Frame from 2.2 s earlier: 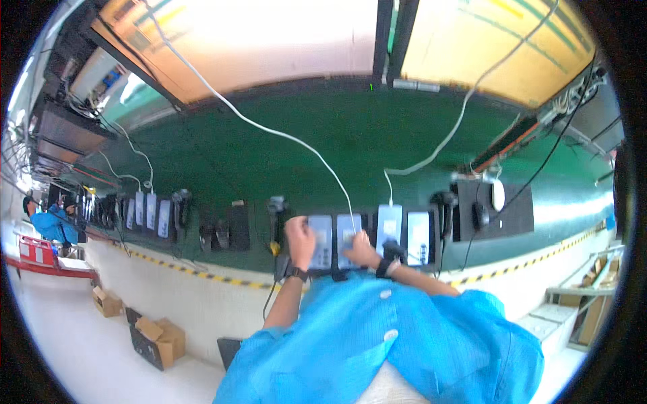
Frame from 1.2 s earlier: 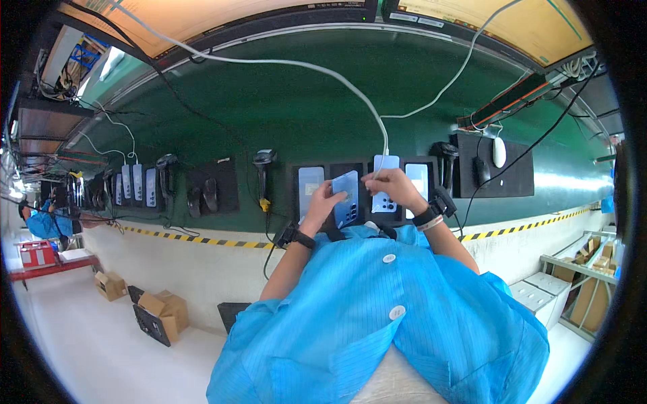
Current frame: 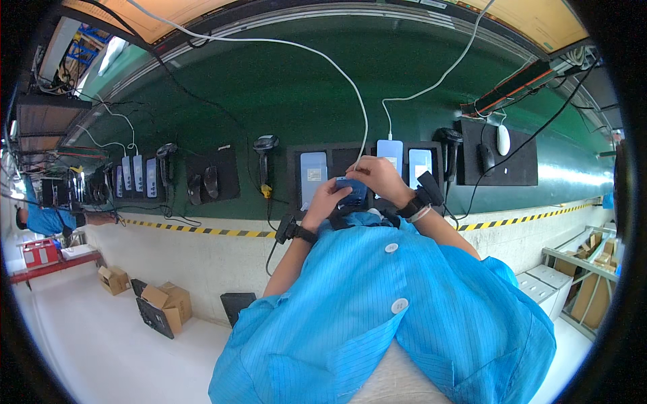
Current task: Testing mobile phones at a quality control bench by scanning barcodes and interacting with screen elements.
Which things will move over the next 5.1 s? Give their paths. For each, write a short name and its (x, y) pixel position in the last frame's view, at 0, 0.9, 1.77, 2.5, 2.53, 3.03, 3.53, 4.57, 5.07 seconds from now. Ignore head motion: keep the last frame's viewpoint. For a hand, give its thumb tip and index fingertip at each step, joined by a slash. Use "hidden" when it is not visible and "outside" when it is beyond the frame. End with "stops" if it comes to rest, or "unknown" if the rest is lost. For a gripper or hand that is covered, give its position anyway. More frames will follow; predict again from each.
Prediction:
light blue smartphone: (351, 192) (352, 177) (345, 170) stops
white USB cable: (293, 43) (303, 37) (290, 58) (290, 58) (290, 58) (290, 58) (290, 58) hidden hidden
white USB cable: (120, 115) (120, 115) (120, 115) (120, 115) (120, 115) (120, 115) (120, 115) (120, 115) (123, 129)
left hand: (351, 190)/(351, 184) (329, 203)/(327, 199) (334, 273)/(333, 274) (287, 308)/(290, 306) (281, 309)/(284, 307) (248, 308)/(252, 305) (177, 280)/(181, 278) (34, 252)/(31, 256) (94, 172)/(97, 171)
right hand: (353, 175)/(354, 172) (354, 164)/(356, 154) (372, 266)/(371, 261) (296, 299)/(299, 292) (289, 299)/(291, 292) (215, 288)/(221, 282) (152, 220)/(157, 220) (158, 150)/(163, 149) (148, 153)/(156, 156)

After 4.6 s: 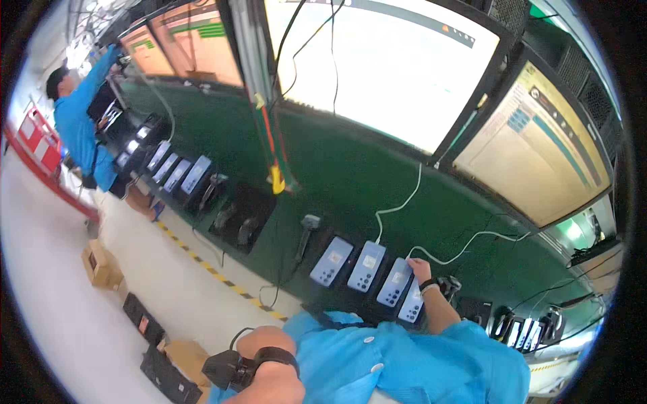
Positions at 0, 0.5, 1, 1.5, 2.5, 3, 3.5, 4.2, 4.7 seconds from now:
light blue smartphone: (366, 266) (366, 266) (366, 266) (366, 266) (366, 266) (362, 276) (359, 283) (359, 283) (365, 276)
white USB cable: (400, 207) (400, 207) (400, 207) (400, 207) (400, 207) (414, 213) (418, 218) (422, 220) (409, 215)
white USB cable: (465, 246) (467, 246) (464, 247) (475, 241) (495, 249) stops
right hand: (408, 261)/(406, 261) (403, 260)/(405, 267) (397, 264)/(399, 269) (414, 254)/(416, 257) (377, 256)/(385, 245) (374, 257)/(375, 258) (368, 265)/(371, 267) (371, 263)/(375, 264) (373, 254)/(374, 257)

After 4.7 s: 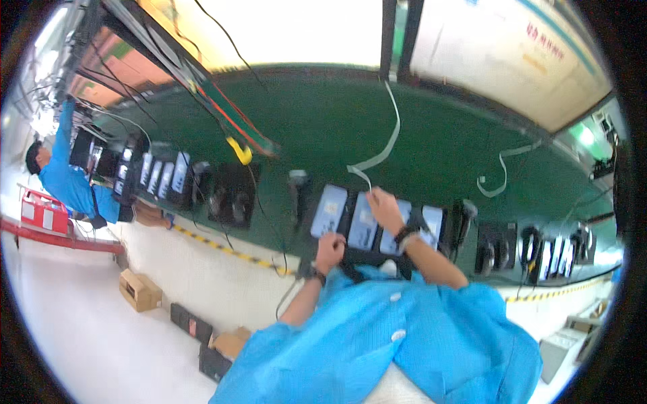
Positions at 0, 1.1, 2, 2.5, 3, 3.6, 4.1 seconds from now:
left hand: (341, 242)/(342, 241) (346, 261)/(343, 258) (350, 314)/(346, 313) (408, 300)/(409, 293) (498, 325)/(494, 326) (540, 292)/(540, 280) (554, 278)/(553, 271)
right hand: (369, 196)/(372, 198) (402, 274)/(401, 273) (393, 375)/(390, 377) (440, 366)/(435, 366) (458, 352)/(456, 350) (554, 291)/(552, 287) (565, 280)/(563, 276)

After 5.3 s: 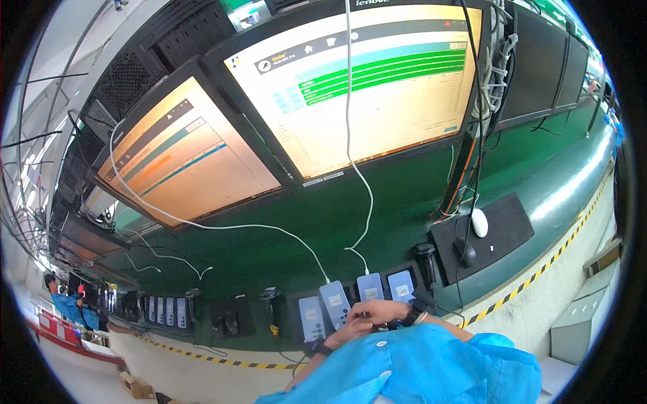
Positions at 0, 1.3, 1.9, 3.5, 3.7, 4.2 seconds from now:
light blue smartphone: (371, 292) (370, 307) stops
white USB cable: (352, 164) (358, 172) (353, 174) (371, 172) stops
left hand: (368, 322)/(378, 316) (359, 314)/(362, 313) (360, 317)/(363, 316) (346, 317)/(353, 319) stops
right hand: (358, 323)/(350, 320) (364, 291)/(366, 290) (365, 283)/(370, 284) (394, 281)/(391, 268) stops

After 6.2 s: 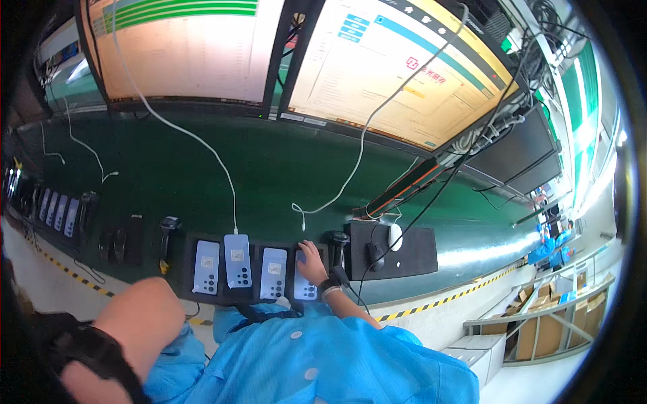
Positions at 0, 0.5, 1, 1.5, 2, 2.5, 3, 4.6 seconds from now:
light blue smartphone: (238, 261) (238, 261) (239, 262) (244, 275) (239, 269) stops
white USB cable: (182, 129) (182, 129) (181, 137) (188, 137) (197, 115) (196, 130) (198, 178) (198, 178)
right hand: (300, 262)/(301, 244) (294, 255)/(294, 241) (234, 233)/(241, 235) (249, 243)/(258, 251) (255, 229)/(262, 235) (228, 217)/(229, 208) (165, 294)/(166, 286) (81, 291)/(87, 291)

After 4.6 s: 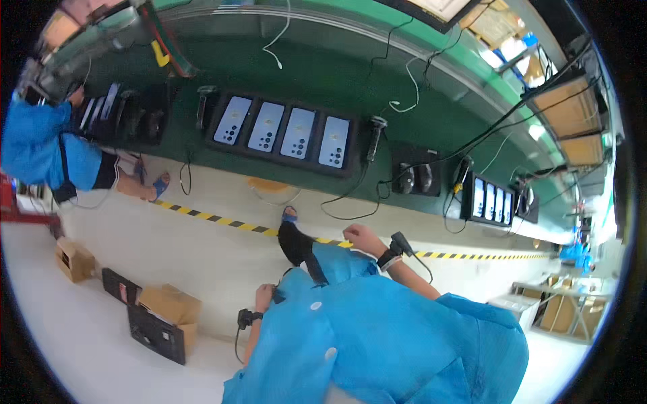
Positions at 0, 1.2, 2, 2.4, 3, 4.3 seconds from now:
light blue smartphone: (233, 120) (233, 120) (233, 120) (238, 118) (237, 119) (246, 117)
light blue smartphone: (334, 141) (334, 141) (334, 141) (335, 139) (333, 138) (326, 129)
left hand: (273, 285)/(274, 285) (220, 157)/(221, 141) (235, 139)/(222, 126) (241, 138)/(230, 126) (235, 126)/(231, 120) (247, 126)/(247, 124)
right hand: (345, 235)/(345, 233) (328, 188)/(344, 173) (330, 163)/(346, 155) (330, 165)/(351, 155) (337, 153)/(349, 150) (326, 144)/(332, 146)

